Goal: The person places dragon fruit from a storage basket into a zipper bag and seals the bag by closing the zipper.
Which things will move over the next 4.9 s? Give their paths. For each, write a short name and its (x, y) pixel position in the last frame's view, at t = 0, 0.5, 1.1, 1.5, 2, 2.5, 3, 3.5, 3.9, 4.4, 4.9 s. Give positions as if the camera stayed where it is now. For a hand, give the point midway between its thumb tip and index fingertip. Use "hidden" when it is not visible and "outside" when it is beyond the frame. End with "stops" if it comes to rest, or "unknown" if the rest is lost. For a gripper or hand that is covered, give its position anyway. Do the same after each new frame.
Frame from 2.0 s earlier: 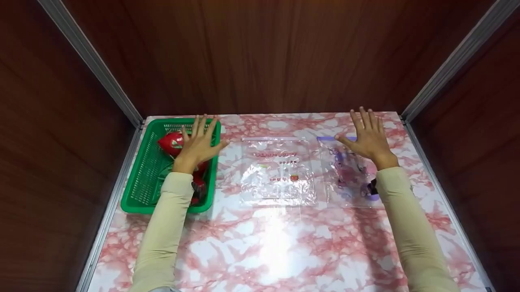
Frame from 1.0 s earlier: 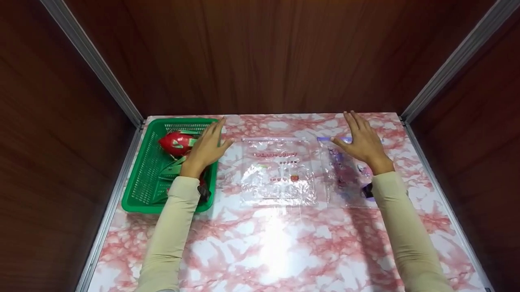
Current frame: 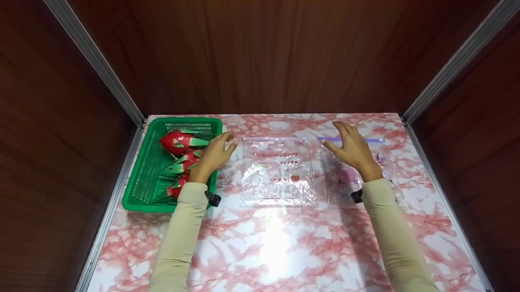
left hand: (240, 136) (243, 139) (248, 145) (250, 150) (250, 151) (253, 157) (252, 160) (250, 163) stops
right hand: (332, 129) (326, 134) (322, 140) (320, 143) (319, 147) (314, 154) (313, 159) (314, 162) (315, 162) (317, 161) (320, 161)

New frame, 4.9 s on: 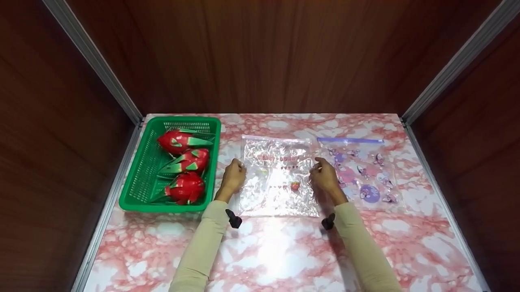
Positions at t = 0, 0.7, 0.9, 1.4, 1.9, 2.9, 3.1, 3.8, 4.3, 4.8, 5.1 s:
clear zipper bag with pink strawberry print: (279, 176) (280, 173) (280, 172) (282, 171) (282, 170) (285, 171) (286, 171) (282, 169) (279, 163) (281, 164) (284, 166)
left hand: (248, 165) (249, 163) (248, 163) (249, 162) (248, 152) (246, 145) (250, 145) (255, 146) (259, 144) (267, 148) (273, 151)
right hand: (318, 161) (317, 155) (318, 155) (319, 155) (320, 153) (320, 145) (319, 142) (313, 136) (300, 137) (287, 140) (283, 141)

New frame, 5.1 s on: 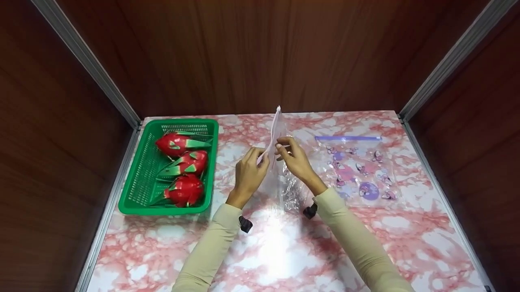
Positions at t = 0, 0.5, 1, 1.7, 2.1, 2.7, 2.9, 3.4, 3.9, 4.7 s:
left hand: (270, 151) (278, 156) (277, 153) (271, 153) (266, 152) (268, 156) (269, 156) (259, 151) (248, 149) (253, 146)
right hand: (281, 141) (278, 144) (280, 148) (276, 158) (279, 157) (283, 156) (281, 155) (288, 150) (297, 143) (295, 142)

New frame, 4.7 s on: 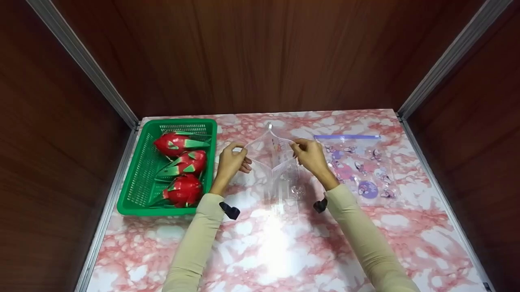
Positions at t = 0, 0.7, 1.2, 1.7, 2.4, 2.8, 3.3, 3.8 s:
left hand: (252, 146) (257, 147) (248, 143) (235, 135) (214, 134) (205, 137) (197, 142) (193, 149)

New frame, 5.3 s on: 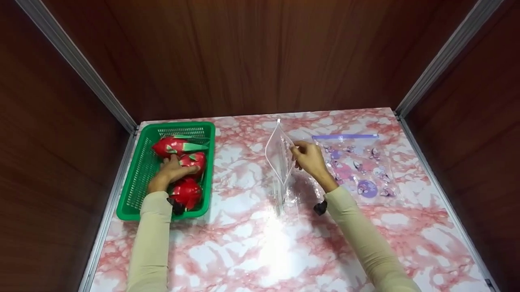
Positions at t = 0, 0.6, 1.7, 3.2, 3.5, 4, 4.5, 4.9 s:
red dragon fruit with green leaves: (188, 165) (189, 164) (188, 158) (184, 150) (184, 147) (185, 143) (191, 140) (202, 140)
left hand: (189, 157) (192, 156) (191, 152) (190, 143) (192, 142) (193, 137) (201, 134) (212, 134)

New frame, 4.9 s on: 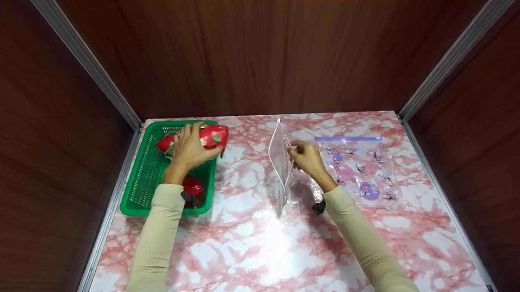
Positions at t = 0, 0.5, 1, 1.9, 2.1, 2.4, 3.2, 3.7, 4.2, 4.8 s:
clear zipper bag with pink strawberry print: (287, 167) (286, 168) (285, 169) (285, 170) (285, 169) (285, 169) (290, 170) (292, 170) (296, 168) (301, 167)
red dragon fruit with green leaves: (207, 138) (221, 138) (231, 137) (255, 139) (258, 140) (261, 143) (261, 154) (263, 161) (262, 165) (263, 169)
left hand: (216, 132) (231, 132) (241, 132) (264, 135) (268, 135) (271, 139) (271, 150) (274, 158) (276, 163) (277, 166)
right hand: (291, 145) (290, 146) (288, 146) (286, 145) (286, 145) (285, 145) (287, 145) (286, 146) (282, 149) (282, 152)

